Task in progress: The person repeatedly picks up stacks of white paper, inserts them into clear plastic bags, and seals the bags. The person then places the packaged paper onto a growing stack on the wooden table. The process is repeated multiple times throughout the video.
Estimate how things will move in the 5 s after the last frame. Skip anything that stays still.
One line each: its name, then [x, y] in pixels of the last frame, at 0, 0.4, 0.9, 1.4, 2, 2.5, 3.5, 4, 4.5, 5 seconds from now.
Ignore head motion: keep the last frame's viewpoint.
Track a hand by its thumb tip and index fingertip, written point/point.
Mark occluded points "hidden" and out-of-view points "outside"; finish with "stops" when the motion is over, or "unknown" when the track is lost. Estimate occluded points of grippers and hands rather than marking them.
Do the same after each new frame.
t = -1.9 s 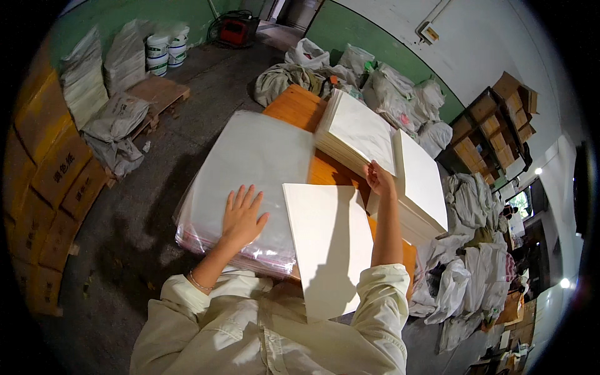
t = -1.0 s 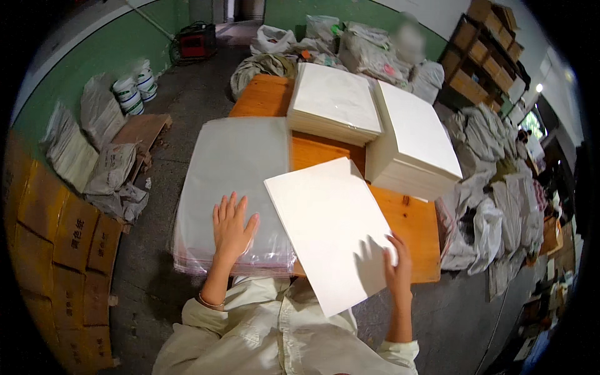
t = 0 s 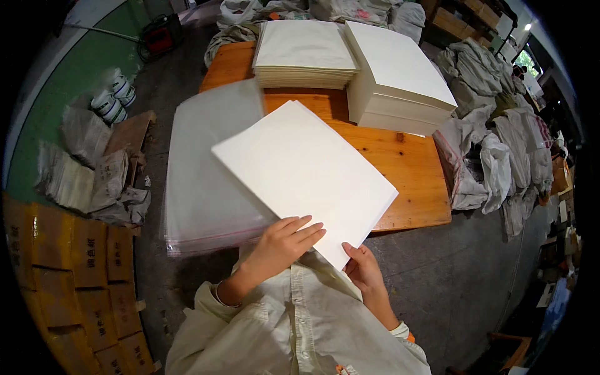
left hand: [307, 242]/[323, 230] [315, 264]/[325, 234] [308, 255]/[320, 226] [311, 251]/[320, 223] [302, 227]/[315, 216] [307, 242]/[320, 231] [304, 221]/[310, 213] [309, 246]/[313, 233] [308, 241]/[319, 231] [298, 219]/[317, 213]
right hand: [344, 244]/[338, 240] [338, 263]/[339, 251] [336, 264]/[339, 249] [340, 259]/[346, 240] [343, 261]/[350, 241] [339, 256]/[348, 235] stops

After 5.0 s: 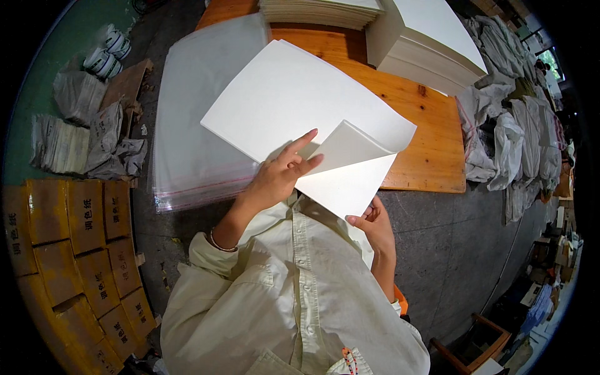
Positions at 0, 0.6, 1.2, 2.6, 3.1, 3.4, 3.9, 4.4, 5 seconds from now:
left hand: [304, 167]/[326, 162] [308, 175]/[328, 166] [311, 180]/[326, 170] [311, 187]/[332, 181] [309, 176]/[330, 173] [312, 183]/[330, 177] [315, 195]/[333, 182] [314, 182]/[334, 176] [316, 186]/[336, 179]

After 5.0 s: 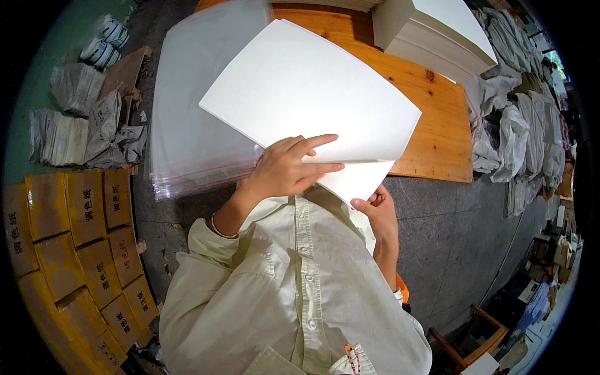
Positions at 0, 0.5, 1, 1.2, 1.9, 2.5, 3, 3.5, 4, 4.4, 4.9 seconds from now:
few white paper sheets: [453, 18] [453, 18] [453, 18] [453, 18] [453, 18] [453, 18] outside outside outside stops
left hand: [320, 171]/[342, 163] [323, 188]/[341, 163] [317, 168]/[339, 157] [322, 184]/[343, 165] [321, 175]/[344, 164] [317, 166]/[338, 147] [312, 165]/[339, 148] stops
right hand: [351, 201]/[358, 182] [351, 200]/[357, 182] [353, 203]/[359, 183] [351, 200]/[357, 180] [352, 200]/[357, 183] [444, 38]/[453, 17] [435, 21]/[432, 5] [444, 12]/[439, 1] [436, 19]/[433, 5] [445, 7]/outside [437, 14]/[429, 5]

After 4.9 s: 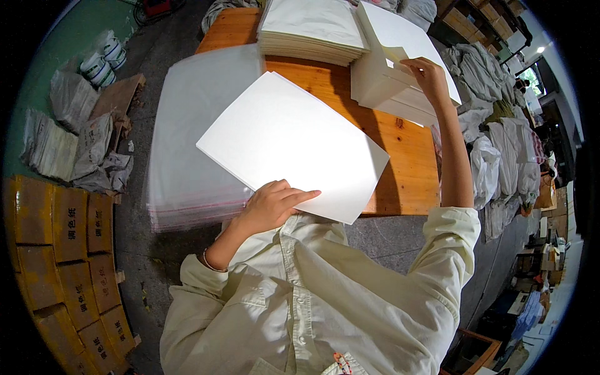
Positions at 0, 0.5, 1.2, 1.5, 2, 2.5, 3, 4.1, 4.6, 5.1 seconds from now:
thin stack of white paper: [294, 146] [295, 147] [295, 147] [294, 147] [294, 147] [293, 147] [290, 155] [297, 175] [341, 98] [338, 111]
few white paper sheets: [403, 40] [403, 40] [403, 36] [403, 39] [402, 38] [399, 49] [403, 84] [310, 179] hidden hidden
left hand: [295, 209]/[317, 192] [294, 209]/[316, 192] [295, 209]/[316, 191] [296, 208]/[317, 192] [295, 208]/[317, 192] [296, 209]/[317, 191] [298, 211]/[312, 194] [317, 246]/[333, 226] [250, 85]/[251, 78] [245, 94]/[247, 81]
right hand: [408, 66]/[401, 58] [404, 69]/[401, 58] [407, 54]/[407, 48] [396, 68]/[394, 56] [400, 64]/[398, 55] [412, 74]/[415, 58] [476, 133]/[470, 128] [372, 208]/[364, 206] [420, 175]/[422, 164] [414, 167]/[419, 146]

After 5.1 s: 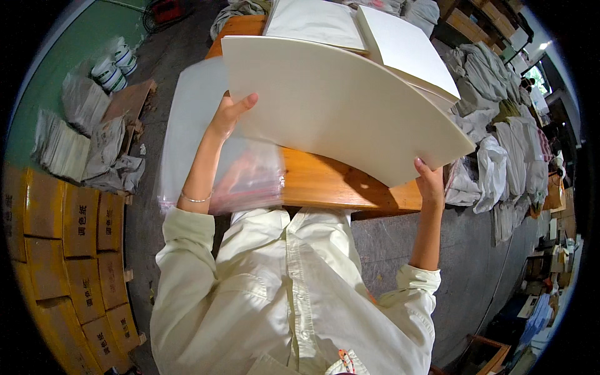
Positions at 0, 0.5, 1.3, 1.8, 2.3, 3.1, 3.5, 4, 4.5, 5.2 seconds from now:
thin stack of white paper: [339, 108] [335, 120] [359, 225] [349, 258] [354, 225] [348, 227] [344, 222] [329, 211] [310, 205] [289, 193]
clear plastic bag: [220, 136] [220, 136] [228, 131] [232, 131] [232, 133] [234, 137] [235, 139] [237, 135] [234, 133] [240, 137]
left hand: [252, 92]/[255, 81] [256, 107]/[254, 87] [256, 189]/[247, 152] [257, 181]/[256, 165] [252, 192]/[258, 172] [251, 198]/[253, 180] [247, 199]/[247, 193] [257, 171]/[259, 160] [251, 162]/[253, 145] [272, 170]/[280, 153]
right hand: [415, 160]/[420, 141] [409, 163]/[411, 151] [433, 238]/[421, 233] [423, 258]/[416, 251] [414, 249]/[409, 248] [411, 254]/[407, 253] [400, 257]/[395, 252] [382, 246]/[378, 241] [366, 237]/[363, 230] [338, 227]/[336, 219]

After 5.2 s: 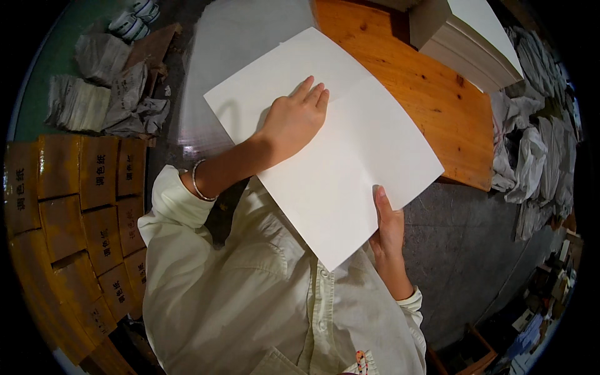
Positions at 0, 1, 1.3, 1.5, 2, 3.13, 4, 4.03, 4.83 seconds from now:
thin stack of white paper: [325, 139] [280, 79] [280, 67] [277, 57] [277, 66] [278, 84] [274, 76] [272, 76] outside
clear plastic bag: [272, 70] [270, 68] [274, 65] [276, 59] [278, 70] [279, 87] [274, 78] [273, 78] outside
left hand: [308, 110]/[320, 91] [326, 134]/[338, 110] [324, 127]/[336, 103] [295, 134]/[293, 120] [269, 169]/[280, 175] [247, 192]/[259, 196] [234, 145]/[232, 140] [230, 141]/[229, 136] unknown
right hand: [380, 187]/[377, 177] [330, 134]/[328, 130] [319, 107]/[318, 104] [319, 102]/[316, 100] [280, 174]/[279, 163] [511, 265]/[513, 263] [374, 127]/[373, 115] [375, 125]/[374, 116] unknown

